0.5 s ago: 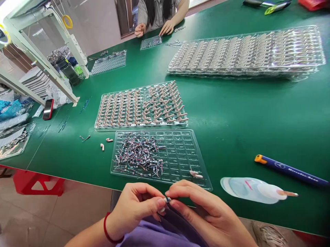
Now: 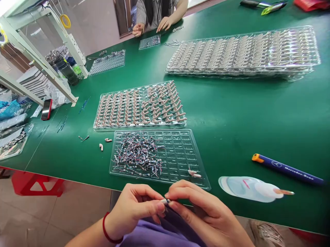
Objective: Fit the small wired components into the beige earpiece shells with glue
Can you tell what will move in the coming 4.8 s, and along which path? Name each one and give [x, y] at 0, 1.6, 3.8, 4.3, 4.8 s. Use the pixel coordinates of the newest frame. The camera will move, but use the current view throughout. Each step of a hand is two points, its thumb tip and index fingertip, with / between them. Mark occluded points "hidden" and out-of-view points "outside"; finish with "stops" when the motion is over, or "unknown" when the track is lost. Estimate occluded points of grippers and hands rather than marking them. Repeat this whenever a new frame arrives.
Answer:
translucent glue squeeze bottle: [251, 189] hidden [259, 189] stops
beige earpiece shell: [163, 202] [153, 189] [161, 209] [164, 207] [165, 207]
left hand: [165, 206]/[165, 206] [150, 191]/[154, 189] [164, 209]/[164, 217] [167, 206]/[167, 214] [168, 205]/[167, 213]

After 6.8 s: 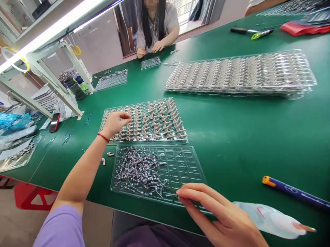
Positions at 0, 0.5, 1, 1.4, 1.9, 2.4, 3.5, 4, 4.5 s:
beige earpiece shell: [110, 154] [110, 153] [159, 206] [166, 217] [166, 222] [161, 213] [162, 214] [163, 214] [164, 217]
small wired component: [173, 194] [164, 192] [168, 204] [170, 216] [168, 221] [172, 214] [173, 214] [174, 217] [176, 215]
left hand: [130, 121]/[131, 121] [112, 154]/[112, 155] [162, 205]/[163, 200] [171, 225]/[167, 216] [168, 225]/[166, 222] [158, 211]/[157, 200] [164, 214]/[161, 212] [164, 216]/[163, 214] [166, 217]/[164, 217]
right hand: [187, 198]/[178, 196] [173, 200]/[169, 200] [176, 209]/[177, 208] [174, 218]/[173, 214] [168, 222]/[168, 227] [184, 221]/[182, 225] [190, 224]/[184, 225] [189, 226]/[183, 226] [187, 221]/[185, 222]

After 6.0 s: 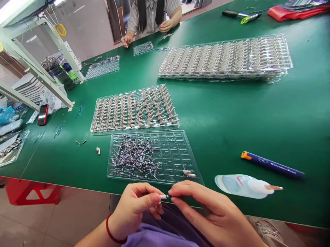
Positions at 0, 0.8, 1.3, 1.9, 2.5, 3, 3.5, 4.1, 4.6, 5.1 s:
translucent glue squeeze bottle: [245, 187] [245, 187] [245, 187] [245, 187] [245, 187] [212, 203] [199, 218] [197, 219] [236, 190] [243, 184]
beige earpiece shell: [162, 197] [165, 199] [166, 201] [167, 206] [152, 192] [152, 189] [153, 190] [154, 190] [155, 202] [160, 211]
small wired component: [168, 196] [169, 198] [171, 200] [172, 206] hidden hidden hidden hidden hidden hidden
left hand: [162, 195]/[163, 199] [166, 199]/[163, 203] [167, 202]/[166, 203] [169, 208]/[167, 209] [150, 197]/[154, 194] [150, 194]/[154, 191] [151, 195]/[154, 191] [151, 194]/[154, 191] [148, 204]/[155, 198] [163, 209]/[164, 216]
right hand: [176, 198]/[172, 201] [173, 200]/[165, 198] [176, 201]/[170, 203] [177, 205]/[168, 207] unknown

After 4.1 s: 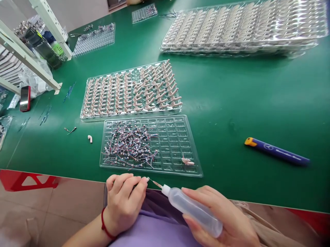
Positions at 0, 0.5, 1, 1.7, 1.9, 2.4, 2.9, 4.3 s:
translucent glue squeeze bottle: [192, 210] [236, 179] [247, 173] stops
beige earpiece shell: [147, 179] [148, 192] [152, 198] [154, 197] [154, 197] [155, 196] [155, 203] [153, 198]
left hand: [144, 183]/[148, 181] [141, 194]/[148, 188] [156, 197]/[156, 202] [157, 195]/[158, 201] [157, 196]/[157, 202] [157, 194]/[157, 200] [157, 210]/[155, 205] [151, 201]/[154, 201]
right hand: [188, 210]/[183, 191] [220, 189]/[232, 169] [197, 222]/[197, 211] [165, 198]/[156, 196] [166, 198]/[156, 197] [166, 196]/[156, 196] [168, 202]/[164, 207] [186, 208]/[186, 213]

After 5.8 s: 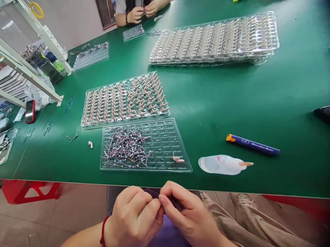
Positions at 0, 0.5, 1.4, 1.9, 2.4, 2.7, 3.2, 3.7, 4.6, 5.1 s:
beige earpiece shell: [159, 200] [160, 201] [163, 205] [164, 207] [164, 207] [165, 208] [165, 209] [165, 210] [161, 206] [134, 146]
left hand: [158, 205]/[163, 208] [155, 205]/[160, 206] [161, 207]/[164, 209] [161, 208]/[164, 209] [160, 208]/[164, 211] [160, 209]/[164, 211] [161, 209]/[166, 212] [162, 210]/[166, 212] [159, 218]/[168, 214] [130, 150]/[133, 150]
right hand: [158, 194]/[165, 209] [170, 202]/[171, 203] [184, 219]/[176, 225] [185, 218]/[177, 227] [186, 220]/[179, 230] [189, 223]/[182, 234] [194, 230]/[183, 238] [194, 226]/[183, 234] [174, 203]/[176, 203] unknown

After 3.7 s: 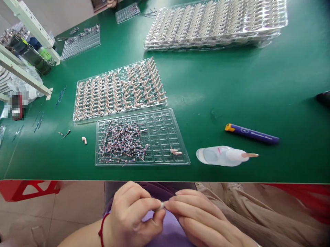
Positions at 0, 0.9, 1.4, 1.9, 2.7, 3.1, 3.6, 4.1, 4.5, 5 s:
beige earpiece shell: [162, 205] [157, 202] [129, 141] [116, 79] [118, 82] [119, 82] hidden hidden hidden hidden
left hand: [158, 206]/[162, 208] [155, 216]/[164, 211] [124, 146]/[127, 145] [118, 79]/[118, 79] [118, 82]/[118, 84] [117, 83]/[119, 86] [115, 81]/[119, 83] [104, 83]/[107, 84] [78, 140]/[83, 138] [82, 144]/[83, 144]
right hand: [191, 220]/[179, 229] [170, 198]/[173, 199] unknown

